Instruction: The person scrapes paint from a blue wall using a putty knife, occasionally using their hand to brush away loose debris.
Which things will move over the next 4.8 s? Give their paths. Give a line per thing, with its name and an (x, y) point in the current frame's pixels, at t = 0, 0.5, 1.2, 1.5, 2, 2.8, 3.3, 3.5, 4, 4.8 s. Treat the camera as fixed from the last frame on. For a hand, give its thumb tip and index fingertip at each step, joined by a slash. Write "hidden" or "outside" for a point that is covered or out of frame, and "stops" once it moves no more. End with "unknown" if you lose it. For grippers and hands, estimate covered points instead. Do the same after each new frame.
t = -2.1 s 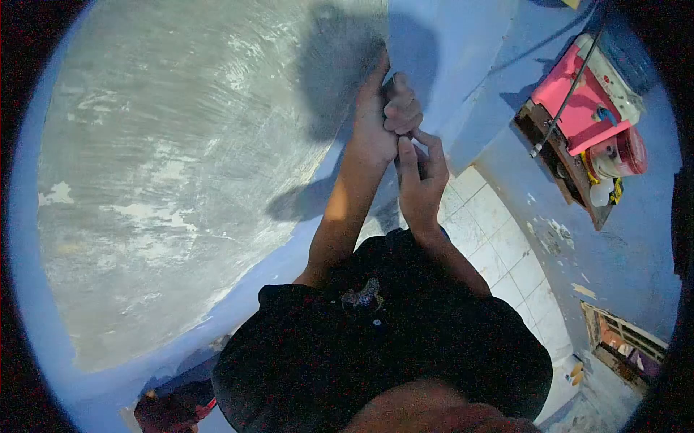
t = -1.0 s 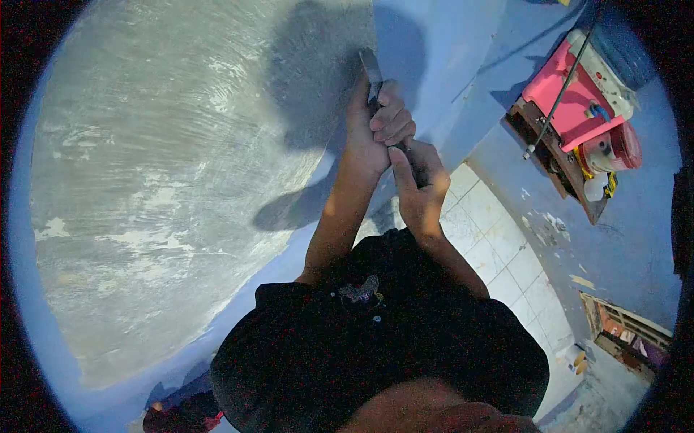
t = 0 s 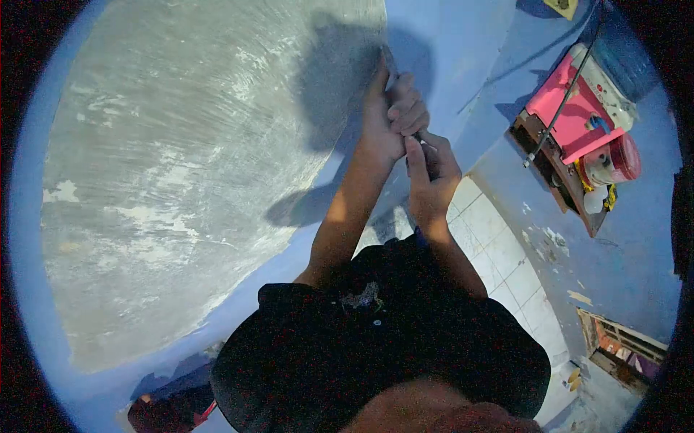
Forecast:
metal putty knife with dark handle: (390, 93) (391, 96) (395, 94) (394, 96) (381, 107) (373, 116) (370, 121) (369, 121) (372, 115) (374, 116)
left hand: (374, 68)/(395, 95) (376, 76)/(394, 100) (384, 76)/(398, 103) (383, 79)/(397, 106) (370, 88)/(383, 113) (362, 92)/(375, 117) (355, 97)/(372, 122) (358, 102)/(374, 122) (359, 89)/(376, 118) (361, 94)/(378, 117)
right hand: (409, 145)/(413, 139) (415, 147)/(417, 139) (424, 149)/(426, 144) (421, 150)/(424, 140) (404, 162)/(409, 152) (390, 170)/(397, 160) (386, 174)/(392, 162) (384, 173)/(391, 162) (385, 172)/(390, 163) (390, 169)/(395, 161)

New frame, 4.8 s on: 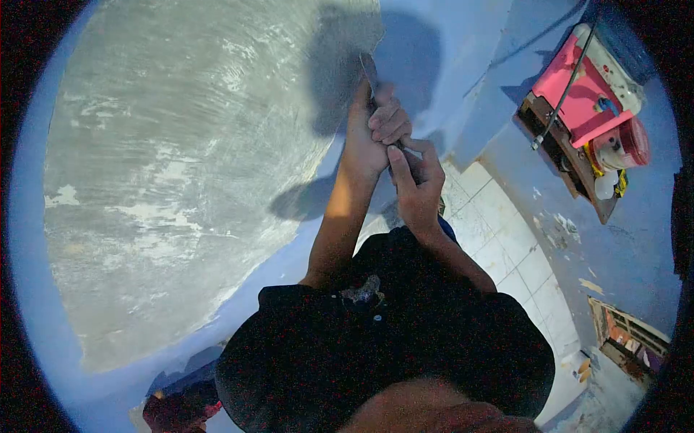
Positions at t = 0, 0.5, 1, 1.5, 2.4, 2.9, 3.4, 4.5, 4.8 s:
metal putty knife with dark handle: (373, 100) (371, 103) (373, 101) (372, 100) (373, 97) (375, 97) (388, 74) (367, 108) (368, 108)
right hand: (393, 154)/(398, 145) (392, 156)/(396, 148) (393, 153)/(398, 144) (391, 154)/(394, 146) (395, 151)/(397, 143) (396, 153)/(401, 147) (409, 126)/(414, 121) (386, 159)/(393, 152) (386, 159)/(395, 151)

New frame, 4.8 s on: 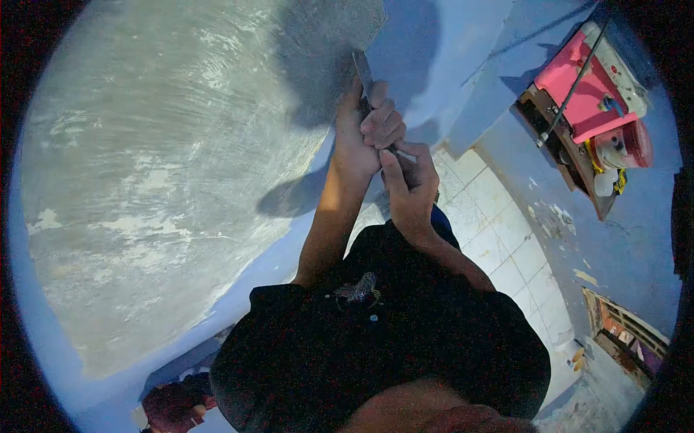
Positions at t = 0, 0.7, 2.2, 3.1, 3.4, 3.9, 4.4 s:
metal putty knife with dark handle: (365, 101) (387, 64) (387, 64) (373, 96) (373, 93) (403, 48) (381, 85)
left hand: (353, 75)/(370, 102) (373, 40)/(390, 65) (379, 36)/(392, 59) (356, 65)/(377, 99) (357, 61)/(378, 97) (385, 15)/(408, 51) (363, 55)/(384, 92)
right hand: (385, 156)/(394, 147) (404, 124)/(413, 116) (403, 123)/(411, 116) (393, 147)/(399, 141) (394, 147)/(399, 141) (417, 102)/(422, 100) (402, 140)/(407, 134)

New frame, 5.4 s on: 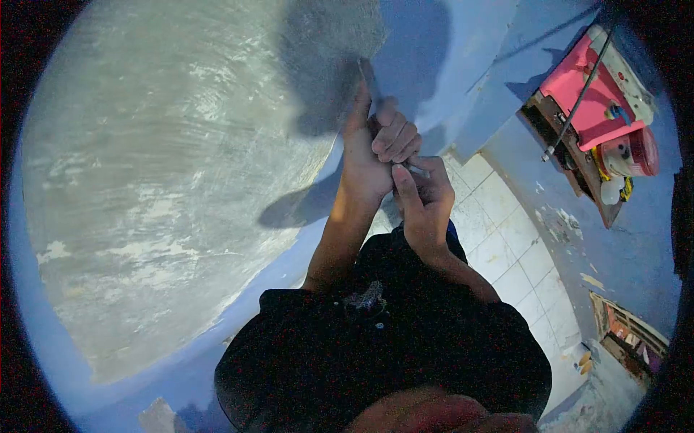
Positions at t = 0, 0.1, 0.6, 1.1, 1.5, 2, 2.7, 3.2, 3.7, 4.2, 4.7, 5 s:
metal putty knife with dark handle: (374, 114) (383, 98) (386, 102) (390, 101) (380, 117) (375, 121) (379, 116) (368, 121) (376, 118) stops
left hand: (356, 81)/(380, 120) (364, 67)/(387, 105) (365, 65)/(392, 105) (367, 70)/(395, 107) (357, 86)/(383, 124) (353, 91)/(377, 127) (356, 86)/(383, 123) (348, 86)/(370, 125) (351, 88)/(377, 126) stops
right hand: (399, 168)/(407, 159) (403, 158)/(411, 148) (411, 154)/(417, 146) (416, 157)/(422, 149) (408, 168)/(413, 158) (400, 173)/(407, 163) (401, 175)/(410, 168) (394, 171)/(401, 164) (401, 168)/(407, 161) stops

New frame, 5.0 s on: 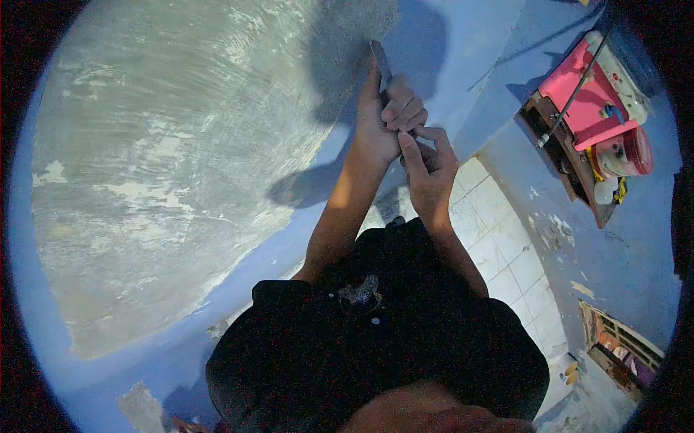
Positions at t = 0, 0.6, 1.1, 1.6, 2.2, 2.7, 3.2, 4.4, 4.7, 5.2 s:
metal putty knife with dark handle: (385, 91) (384, 89) (385, 86) (384, 90) (384, 83) (385, 80) (405, 61) (393, 72) (403, 64) (386, 84)
left hand: (366, 61)/(389, 94) (368, 55)/(388, 93) (367, 56)/(388, 90) (364, 59)/(389, 93) (370, 52)/(389, 88) (369, 52)/(391, 79) (387, 34)/(409, 61) (381, 40)/(402, 67) (387, 37)/(410, 63) (370, 59)/(390, 85)
right hand: (404, 138)/(412, 133) (404, 137)/(409, 132) (404, 134)/(409, 130) (403, 138)/(410, 132) (402, 132)/(406, 130) (403, 131)/(406, 127) (421, 113)/(426, 111) (412, 120)/(415, 118) (423, 114)/(426, 112) (407, 133)/(412, 128)

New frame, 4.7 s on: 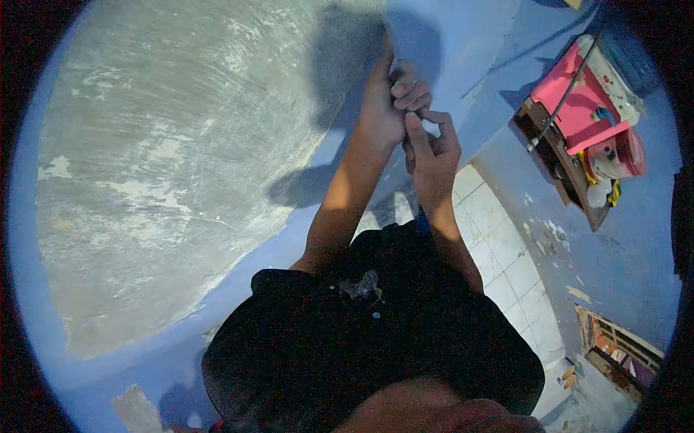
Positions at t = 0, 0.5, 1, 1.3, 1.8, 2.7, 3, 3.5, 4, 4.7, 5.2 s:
metal putty knife with dark handle: (393, 73) (376, 91) (377, 91) (382, 78) (377, 89) (372, 95) (382, 81) (381, 88) (377, 92) (388, 72) (381, 85)
left hand: (378, 46)/(399, 71) (362, 68)/(380, 92) (365, 65)/(382, 91) (372, 53)/(386, 77) (367, 66)/(381, 89) (360, 66)/(379, 92) (369, 48)/(387, 75) (369, 63)/(384, 85) (362, 68)/(382, 92) (376, 43)/(392, 71) (365, 61)/(386, 82)
right hand: (412, 120)/(415, 118) (396, 139)/(401, 134) (395, 140)/(400, 137) (396, 128)/(401, 125) (395, 135)/(402, 130) (388, 143)/(393, 138) (397, 126)/(402, 123) (395, 134)/(403, 130) (395, 139)/(401, 134) (405, 120)/(409, 118) (399, 132)/(405, 129)

